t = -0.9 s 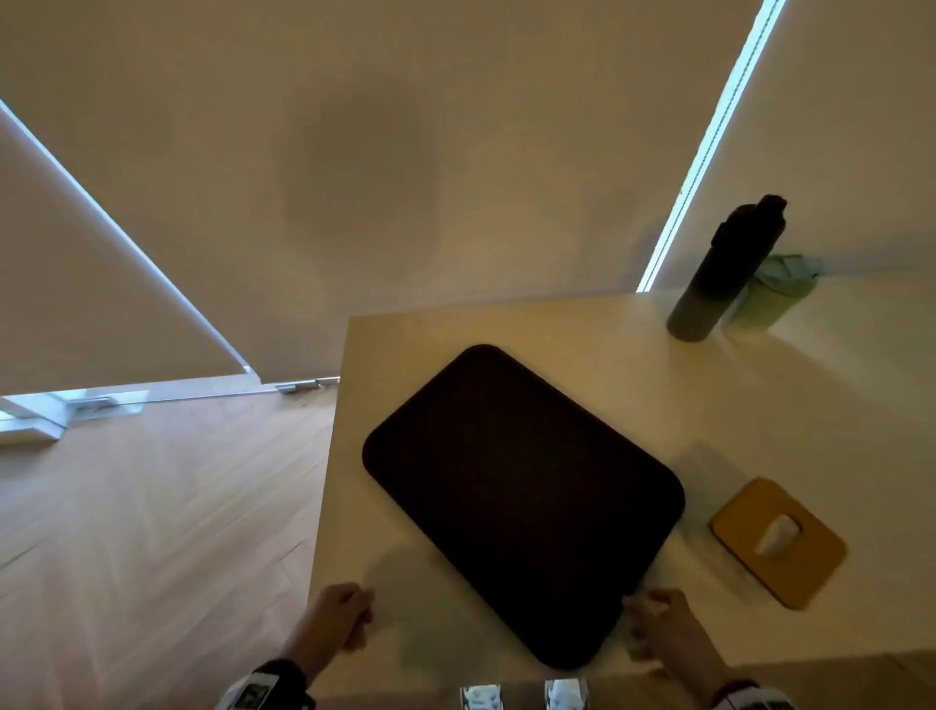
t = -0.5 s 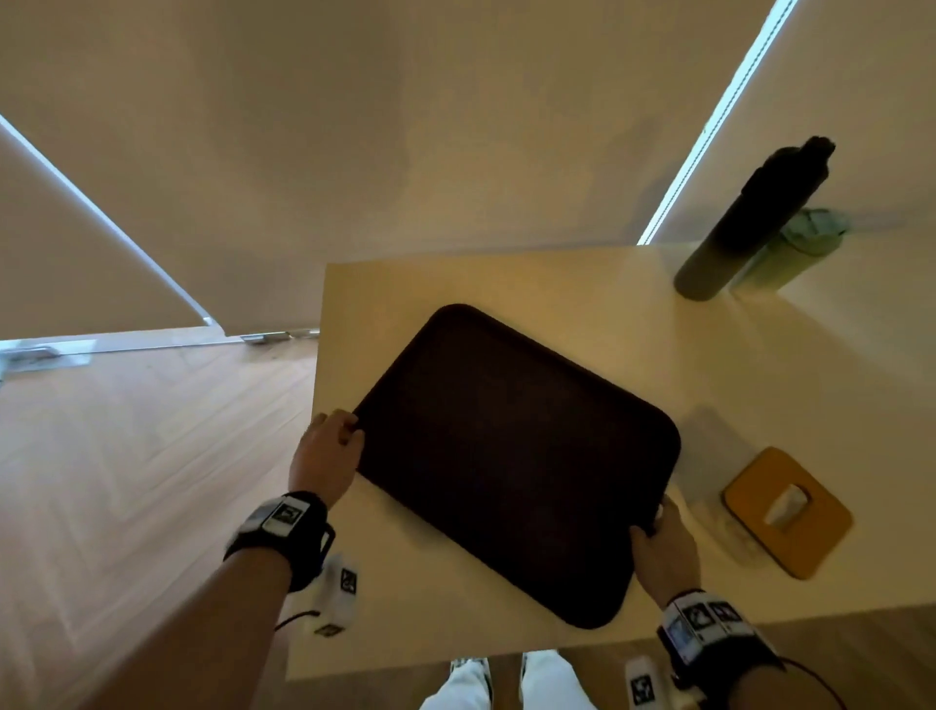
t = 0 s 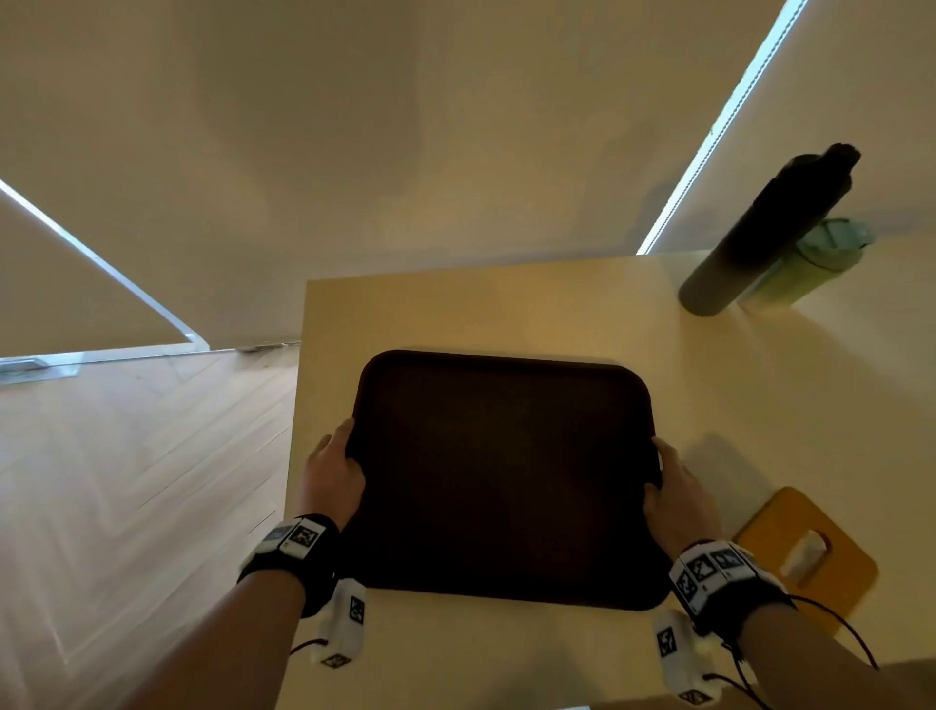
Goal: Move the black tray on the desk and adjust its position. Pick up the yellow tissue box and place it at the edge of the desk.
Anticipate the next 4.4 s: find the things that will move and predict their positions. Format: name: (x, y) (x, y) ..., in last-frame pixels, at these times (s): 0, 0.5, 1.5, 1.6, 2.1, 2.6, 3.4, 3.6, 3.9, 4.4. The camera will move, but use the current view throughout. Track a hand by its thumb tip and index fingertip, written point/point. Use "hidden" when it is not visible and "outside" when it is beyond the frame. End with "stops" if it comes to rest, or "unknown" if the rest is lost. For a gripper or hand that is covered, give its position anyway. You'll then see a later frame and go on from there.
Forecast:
black rectangular tray: (502, 474) (541, 385) (549, 348) (548, 347) (554, 342) stops
yellow tissue box: (804, 556) (804, 556) (804, 556) (804, 556) (804, 556) (804, 556) (570, 409) (463, 355) (361, 308) (339, 288)
left hand: (347, 459)/(352, 416) (402, 383)/(400, 348) (419, 351)/(412, 319) (419, 351)/(412, 319) (436, 332)/(420, 306) (779, 497)/(759, 479) (545, 380)/(537, 371) (435, 328)/(439, 326) (331, 286)/(339, 287) (312, 270)/(322, 273)
right hand: (650, 484)/(653, 437) (678, 379)/(672, 339) (678, 333)/(672, 296) (677, 332)/(671, 295) (684, 321)/(700, 301) (904, 555)/(890, 552) (613, 401)/(613, 398) (499, 346)/(506, 347) (393, 299)/(406, 302) (367, 278)/(382, 284)

